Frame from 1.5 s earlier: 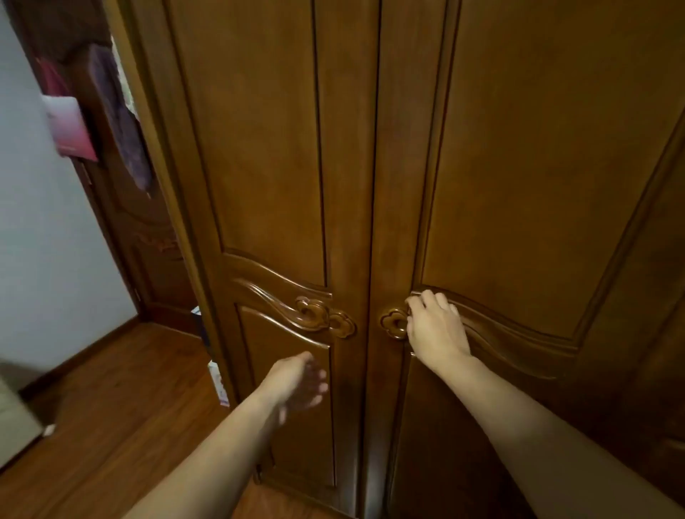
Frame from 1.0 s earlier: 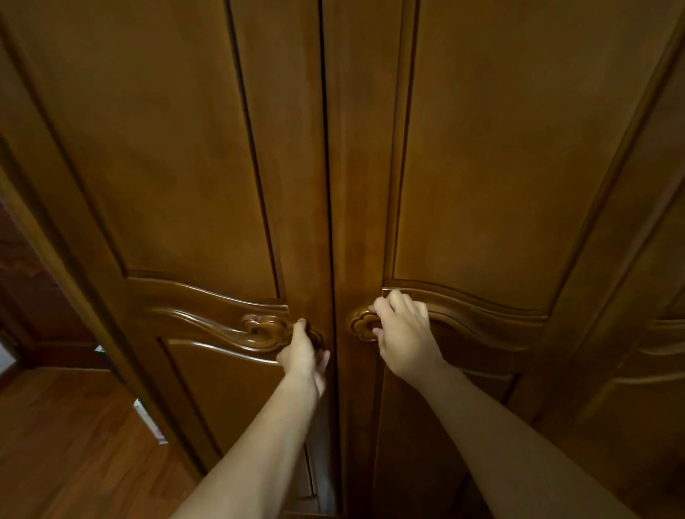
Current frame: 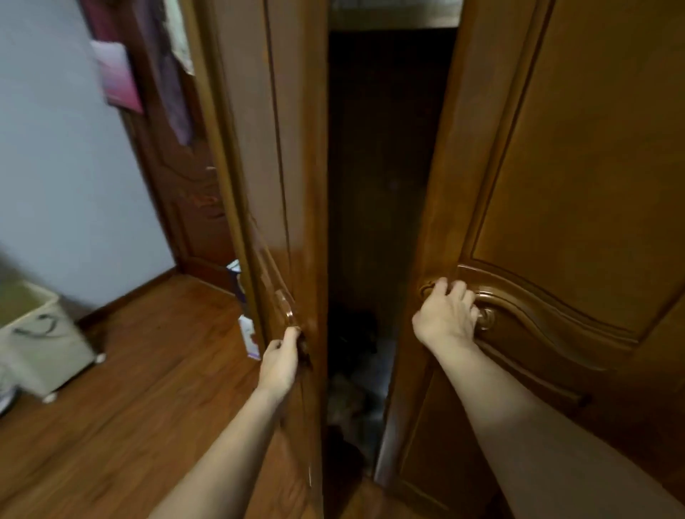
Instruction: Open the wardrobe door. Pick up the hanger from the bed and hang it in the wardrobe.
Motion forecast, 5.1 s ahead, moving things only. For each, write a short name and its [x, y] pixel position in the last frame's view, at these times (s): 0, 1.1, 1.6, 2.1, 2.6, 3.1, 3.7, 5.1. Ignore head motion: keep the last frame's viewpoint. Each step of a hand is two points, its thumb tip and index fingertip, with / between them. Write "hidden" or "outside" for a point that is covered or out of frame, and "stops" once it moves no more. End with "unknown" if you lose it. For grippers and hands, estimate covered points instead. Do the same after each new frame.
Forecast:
left wooden wardrobe door: [273, 235] [148, 240] [163, 404] stops
right wooden wardrobe door: [557, 246] [409, 333] stops
left hand: [297, 323]/[301, 343] [47, 317]/[51, 322] [37, 356]/[23, 350] outside unknown
right hand: [419, 311]/[439, 280] [233, 325]/[238, 309] [167, 328]/[168, 317] outside outside unknown

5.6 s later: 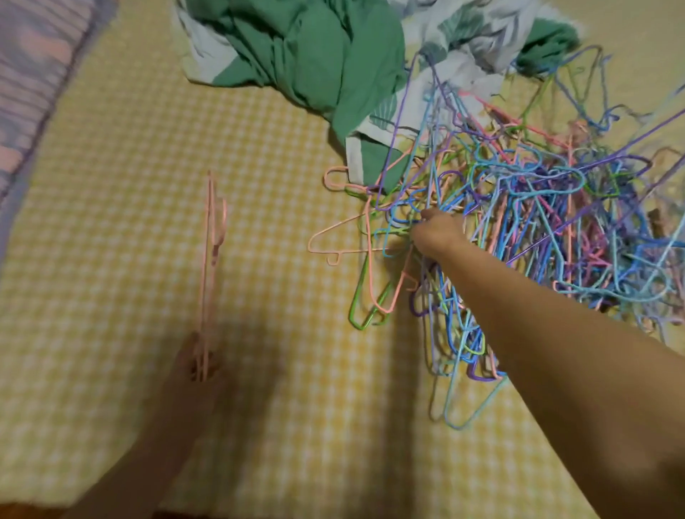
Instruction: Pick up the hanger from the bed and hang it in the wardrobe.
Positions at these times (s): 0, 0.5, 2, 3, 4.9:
left hand: [226, 377]/[203, 336] [223, 386]/[216, 347] unknown
right hand: [416, 230]/[419, 219] [460, 184]/[481, 157] unknown

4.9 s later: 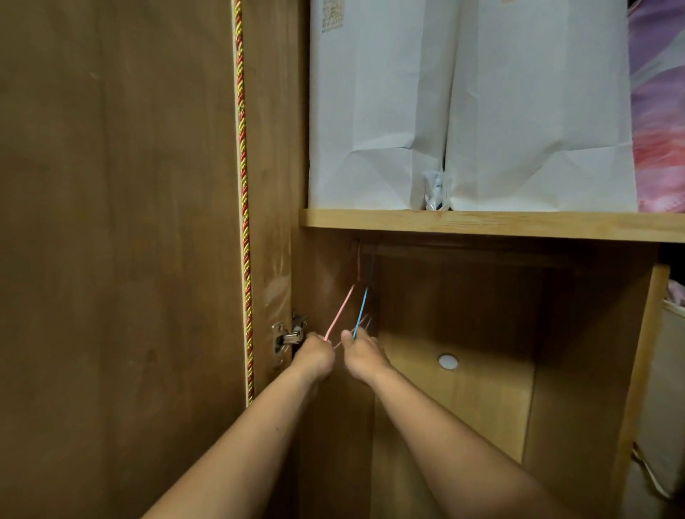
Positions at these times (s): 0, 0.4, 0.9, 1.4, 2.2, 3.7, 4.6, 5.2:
pink hanger: [345, 305] [342, 325] stops
blue hanger: [363, 310] [358, 327] stops
left hand: [326, 343]/[326, 344] [309, 409]/[310, 401] outside unknown
right hand: [347, 329]/[353, 334] [360, 383]/[361, 382] outside unknown

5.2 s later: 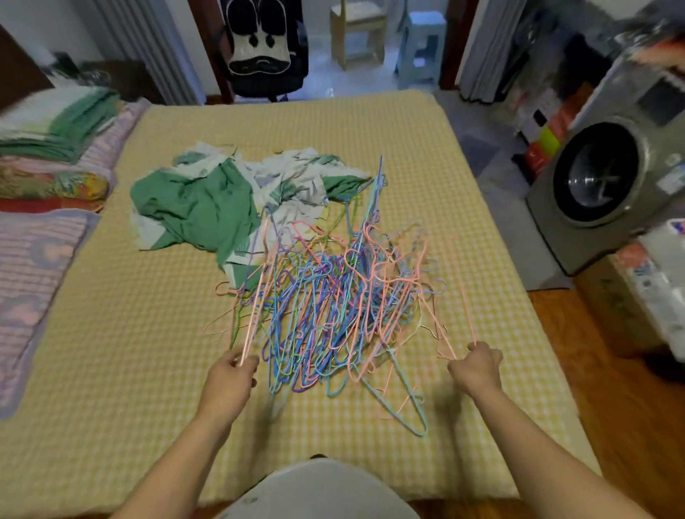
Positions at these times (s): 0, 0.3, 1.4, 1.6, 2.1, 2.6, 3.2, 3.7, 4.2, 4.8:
pink hanger: [259, 289] [285, 262] hidden hidden hidden hidden hidden hidden hidden hidden
pink hanger: [449, 316] [429, 278] hidden hidden hidden hidden hidden hidden hidden hidden
left hand: [256, 356]/[262, 354] [280, 320]/[293, 300] unknown
right hand: [452, 366]/[469, 351] [418, 342]/[426, 335] unknown

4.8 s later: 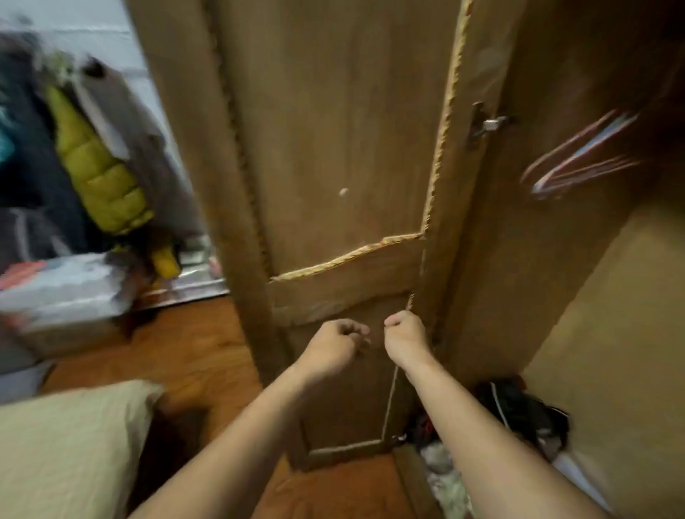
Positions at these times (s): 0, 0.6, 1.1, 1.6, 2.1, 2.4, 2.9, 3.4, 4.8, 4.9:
left hand: [357, 336]/[370, 336] outside outside outside outside outside unknown
right hand: [394, 327]/[382, 322] outside outside outside outside outside outside outside outside outside

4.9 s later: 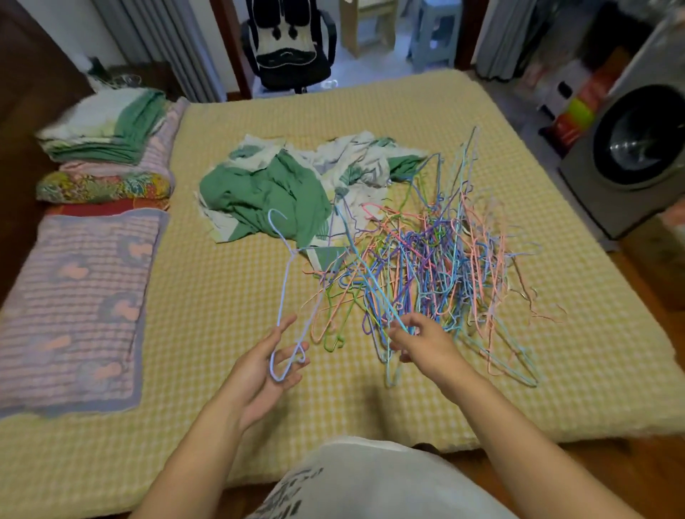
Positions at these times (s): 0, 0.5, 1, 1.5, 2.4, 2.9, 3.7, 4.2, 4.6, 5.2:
lavender-blue hanger: [296, 294] [392, 342] hidden hidden hidden hidden hidden hidden hidden hidden
light blue hanger: [375, 280] [549, 435] hidden hidden hidden hidden hidden hidden hidden hidden
left hand: [284, 326]/[297, 316] [363, 367]/[384, 375] outside unknown
right hand: [388, 331]/[394, 335] [501, 507]/[487, 489] unknown

